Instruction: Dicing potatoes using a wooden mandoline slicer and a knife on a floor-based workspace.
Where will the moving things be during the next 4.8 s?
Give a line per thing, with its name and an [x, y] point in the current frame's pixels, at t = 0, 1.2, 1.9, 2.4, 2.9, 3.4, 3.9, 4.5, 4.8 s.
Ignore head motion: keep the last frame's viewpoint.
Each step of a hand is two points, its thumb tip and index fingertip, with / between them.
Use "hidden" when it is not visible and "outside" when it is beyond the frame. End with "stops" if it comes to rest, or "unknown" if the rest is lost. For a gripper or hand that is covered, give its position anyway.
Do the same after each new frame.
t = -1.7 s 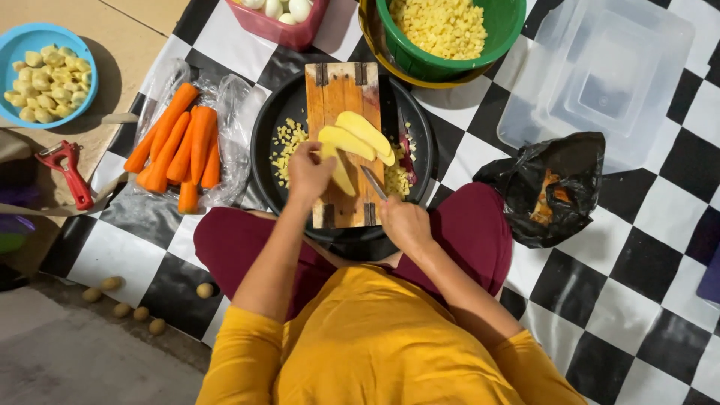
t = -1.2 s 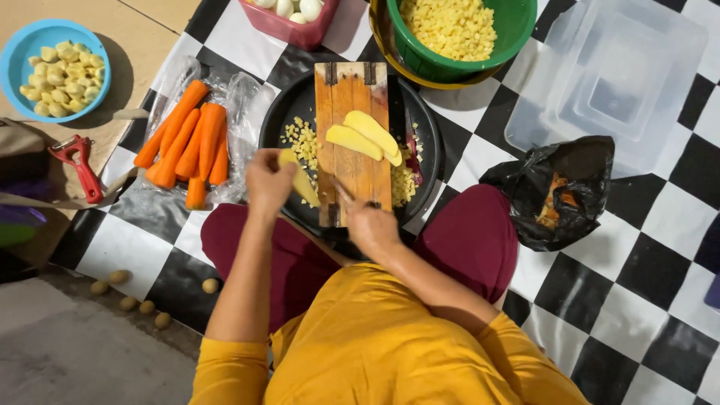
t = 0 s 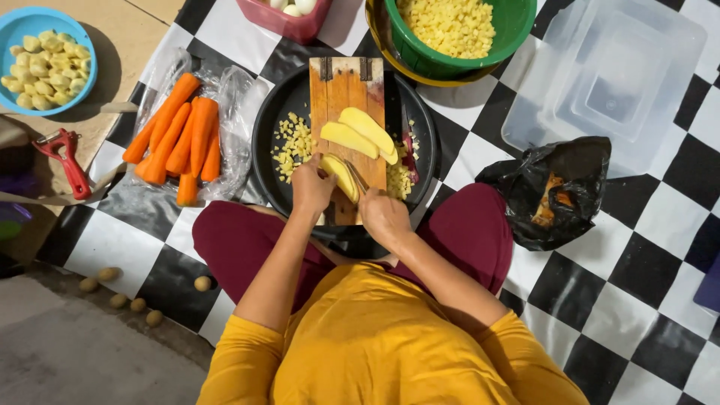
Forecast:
small kitchen knife: [360, 182] [371, 200] [345, 176] [350, 184] [374, 201] [340, 180] [348, 195] [380, 214] [399, 199]
peeled potato slice: [341, 178] [339, 174] [336, 171] [339, 175] [338, 177] [336, 170] [339, 175] [339, 173] [340, 153]
left hand: [335, 179]/[317, 156] [333, 175]/[317, 154] [332, 177]/[319, 157] [334, 176]/[318, 156] [322, 172]/[315, 155] [326, 173]/[317, 163] [326, 173]/[315, 161] [343, 164]/[309, 146] [350, 171]/[322, 134]
right hand: [361, 201]/[372, 203] [378, 219]/[385, 224] [350, 194]/[358, 195] [362, 201]/[365, 209] [374, 226]/[381, 228] [348, 196]/[352, 198] [361, 208]/[362, 214] [386, 243]/[394, 242] [403, 222]/[410, 227]

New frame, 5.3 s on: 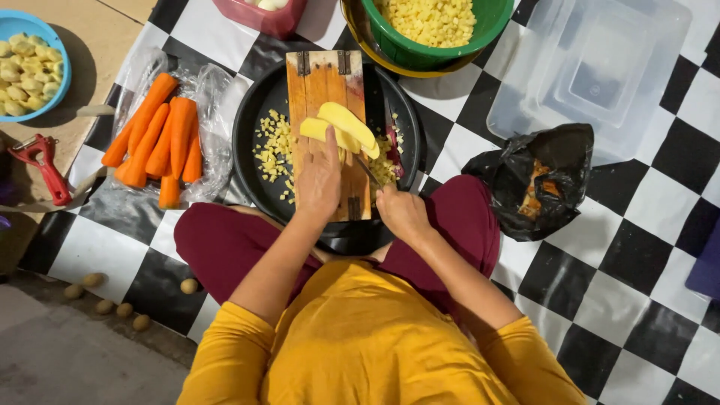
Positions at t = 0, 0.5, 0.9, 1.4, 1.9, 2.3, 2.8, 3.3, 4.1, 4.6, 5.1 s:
small kitchen knife: [370, 175] [374, 173] [361, 172] [358, 169] [360, 180] [352, 172] [351, 178] [361, 190] [361, 191] [344, 179] [349, 187]
left hand: [330, 171]/[325, 127] [338, 165]/[340, 152] [336, 175]/[328, 157] [340, 181]/[328, 160] [341, 181]/[328, 161] [336, 174]/[328, 161] [342, 180]/[329, 160] [342, 182]/[329, 157] [339, 183]/[326, 160] [336, 184]/[325, 167] [319, 168]/[323, 174]
right hand: [376, 194]/[390, 200] [379, 191]/[391, 196] [364, 188]/[376, 194] [360, 183]/[372, 193] [367, 199]/[378, 205] [356, 189]/[366, 196] [357, 196]/[370, 202] [367, 210]/[379, 215] [368, 214]/[380, 218] [350, 194]/[359, 199] [352, 205]/[363, 210]

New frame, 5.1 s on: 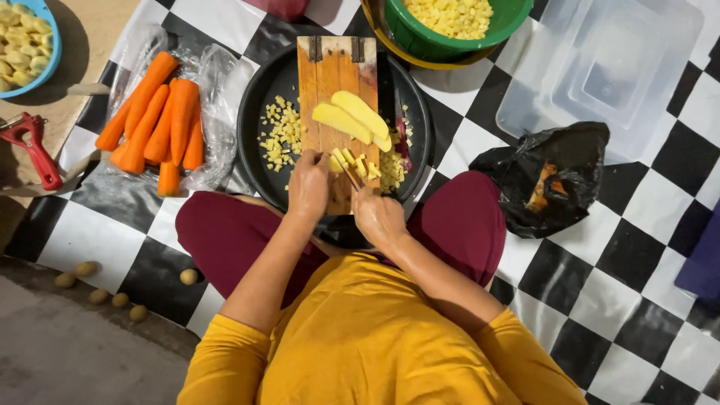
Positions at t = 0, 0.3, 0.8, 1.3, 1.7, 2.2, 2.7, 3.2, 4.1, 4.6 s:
small kitchen knife: [353, 179] [349, 176] [345, 179] [351, 185] [344, 179] [335, 175] [341, 182] [345, 189] [337, 187] [337, 190]
left hand: [324, 158]/[327, 164] [336, 179]/[324, 163] [335, 174]/[324, 161] [335, 180]/[321, 159] [332, 177]/[323, 168] [325, 171]/[318, 167] [327, 179]/[315, 169] [324, 173]/[314, 171] [320, 177]/[313, 170] [317, 173]/[310, 173]
right hand: [356, 198]/[367, 203] [353, 191]/[361, 199] [348, 194]/[359, 200] [360, 207]/[369, 211] [350, 198]/[358, 202] [345, 194]/[353, 198] [349, 203]/[358, 209] [352, 210]/[363, 217] [346, 211]/[355, 214] [344, 213]/[353, 218]

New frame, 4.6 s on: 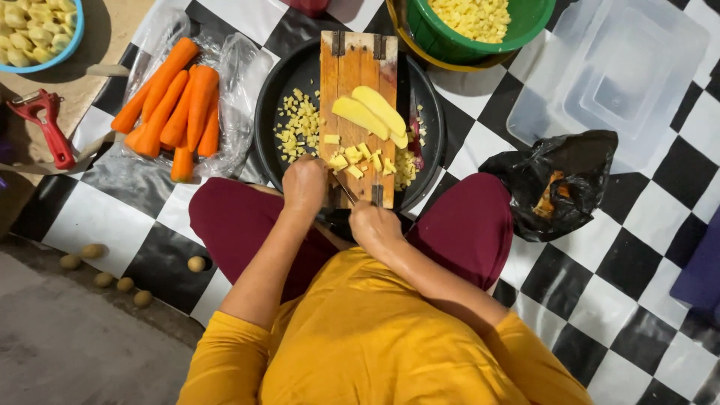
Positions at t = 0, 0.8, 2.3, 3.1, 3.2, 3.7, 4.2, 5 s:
small kitchen knife: [347, 190] [346, 195] [392, 182] [356, 156] [363, 151] [371, 174] [391, 171] [356, 149]
peeled potato slice: [360, 117] [360, 117] [361, 128] [259, 138] [257, 139] [286, 137] [345, 157] [346, 151]
left hand: [326, 173]/[320, 172] [322, 173]/[315, 173] [359, 131]/[365, 114] [244, 138]/[252, 132] [237, 140]/[250, 131] [307, 163]/[283, 137] [339, 154]/[352, 154] [338, 162]/[337, 134]
right hand: [352, 214]/[361, 219] [353, 219]/[364, 223] [395, 203]/[405, 212] [366, 176]/[369, 180] [370, 172]/[374, 176] [371, 195]/[383, 205] [391, 190]/[399, 202] [366, 168]/[365, 173]

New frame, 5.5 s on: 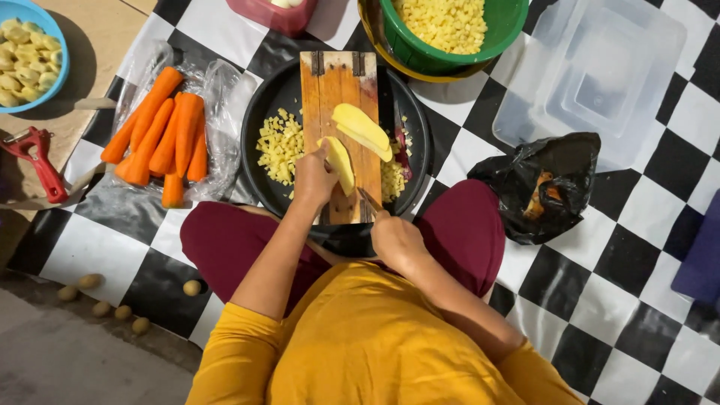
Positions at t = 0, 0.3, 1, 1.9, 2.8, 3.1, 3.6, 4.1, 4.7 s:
small kitchen knife: [370, 201] [346, 162] [370, 212] [347, 180] [390, 188] [373, 171] [361, 153] [369, 170] [366, 170]
peeled potato slice: [339, 163] [338, 159] [339, 162] [341, 159] [345, 150] [344, 160] stops
left hand: [332, 173]/[321, 142] [338, 167]/[330, 153] [336, 170]/[325, 139] [327, 160]/[330, 152] [351, 172]/[330, 116] [340, 179]/[333, 150] [342, 180]/[337, 158] stops
right hand: [383, 224]/[383, 228] [358, 183]/[359, 188] [383, 236]/[384, 241] [359, 196]/[357, 200] [394, 212]/[403, 216] [377, 191]/[388, 194] [369, 172]/[374, 173] [379, 193]/[384, 195] [372, 195]/[379, 198]

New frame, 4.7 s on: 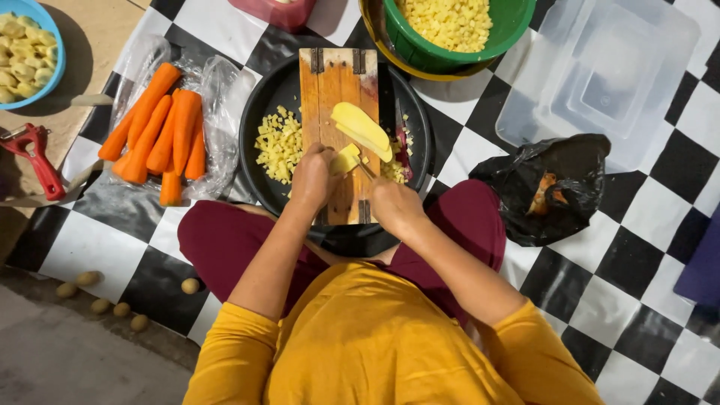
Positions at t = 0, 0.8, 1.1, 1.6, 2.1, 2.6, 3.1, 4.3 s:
small kitchen knife: [367, 170] [363, 172] [356, 170] [351, 168] [346, 167] [343, 172] [339, 170] [334, 180]
left hand: [344, 180]/[337, 159] [347, 181]/[336, 159] [342, 180]/[333, 161] [337, 180]/[333, 163] [338, 181]/[333, 164] [334, 180]/[331, 170] [332, 184]/[328, 166] [325, 183]/[318, 169]
right hand: [373, 196]/[380, 199] [373, 192]/[376, 192] [361, 194]/[369, 194] [354, 191]/[364, 192] [352, 190]/[361, 192] [353, 191]/[359, 197] [347, 188]/[355, 200] [340, 209]/[351, 205]

